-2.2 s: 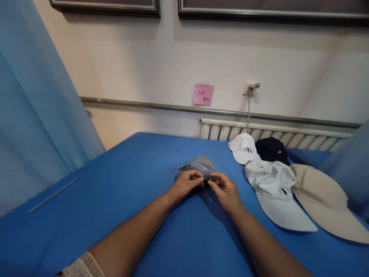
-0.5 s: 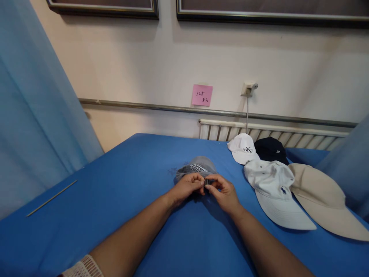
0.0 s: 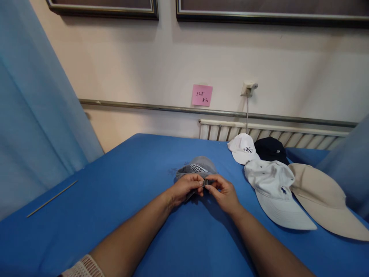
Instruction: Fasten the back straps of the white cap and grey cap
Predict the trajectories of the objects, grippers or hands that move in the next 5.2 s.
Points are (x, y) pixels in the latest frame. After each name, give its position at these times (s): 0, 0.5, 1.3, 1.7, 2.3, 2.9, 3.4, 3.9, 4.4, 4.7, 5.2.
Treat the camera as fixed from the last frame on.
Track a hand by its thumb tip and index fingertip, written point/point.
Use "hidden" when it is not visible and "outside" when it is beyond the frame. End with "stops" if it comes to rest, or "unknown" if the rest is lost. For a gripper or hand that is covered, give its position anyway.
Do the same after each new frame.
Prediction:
left hand: (206, 183)/(203, 187) (206, 184)/(203, 186) (208, 185)/(205, 181) (204, 181)/(206, 177) (205, 188)/(205, 185) (205, 189)/(205, 186) (207, 187)/(207, 184) (209, 182)/(206, 179) (207, 182)/(206, 176) (206, 178)/(202, 178) (204, 176)/(200, 177)
right hand: (207, 186)/(206, 181) (206, 188)/(204, 183) (207, 183)/(207, 181) (210, 181)/(211, 182) (214, 177)/(216, 181) (216, 176)/(217, 180) (216, 176)/(216, 178) (206, 186)/(205, 180) (208, 184)/(207, 179) (207, 185)/(205, 179) (204, 188)/(202, 183)

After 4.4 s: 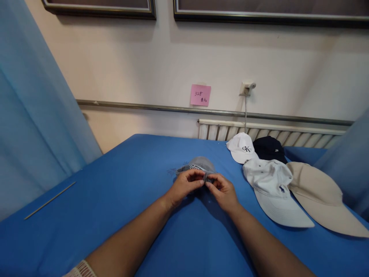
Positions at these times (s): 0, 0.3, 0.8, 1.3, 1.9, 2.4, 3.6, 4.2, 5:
left hand: (206, 182)/(205, 176) (205, 178)/(201, 178) (204, 176)/(200, 177) (205, 178)/(201, 181) (202, 211)/(208, 208) (198, 211)/(203, 212) (203, 189)/(207, 181) (204, 187)/(208, 182) (202, 188)/(208, 185)
right hand: (207, 184)/(206, 179) (206, 185)/(204, 179) (204, 188)/(202, 182) (205, 186)/(204, 184) (208, 183)/(206, 183) (201, 193)/(201, 191) (203, 188)/(206, 184) stops

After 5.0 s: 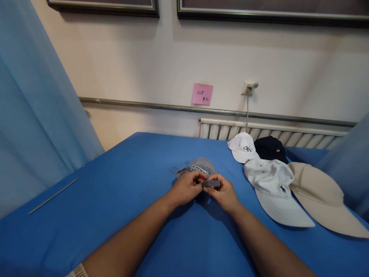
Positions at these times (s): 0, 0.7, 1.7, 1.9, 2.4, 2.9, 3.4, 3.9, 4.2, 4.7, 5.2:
left hand: (204, 187)/(209, 183) (204, 185)/(203, 187) (207, 178)/(204, 179) (207, 177)/(203, 176) (207, 177)/(202, 182) (205, 182)/(201, 184) (204, 184)/(199, 187) (206, 185)/(201, 187) (207, 178)/(204, 185) (205, 184)/(201, 186) (206, 179)/(203, 182)

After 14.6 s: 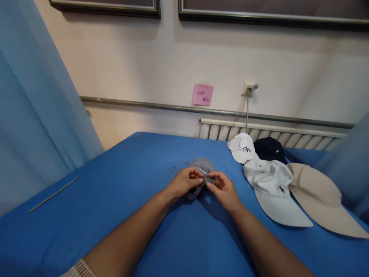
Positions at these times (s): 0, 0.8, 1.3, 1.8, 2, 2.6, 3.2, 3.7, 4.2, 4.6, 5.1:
left hand: (207, 181)/(203, 179) (208, 187)/(208, 185) (207, 188)/(208, 187) (204, 188)/(210, 181) (203, 188)/(207, 182) (202, 185)/(204, 185) (202, 186)/(206, 185) (208, 189)/(211, 179) (207, 186)/(209, 180) (207, 186)/(208, 181) (207, 187)/(208, 183)
right hand: (207, 185)/(209, 178) (209, 183)/(210, 179) (209, 181)/(211, 179) (207, 186)/(205, 178) (206, 189)/(206, 181) (209, 191)/(208, 190) (205, 191)/(207, 192) (209, 184)/(212, 179) stops

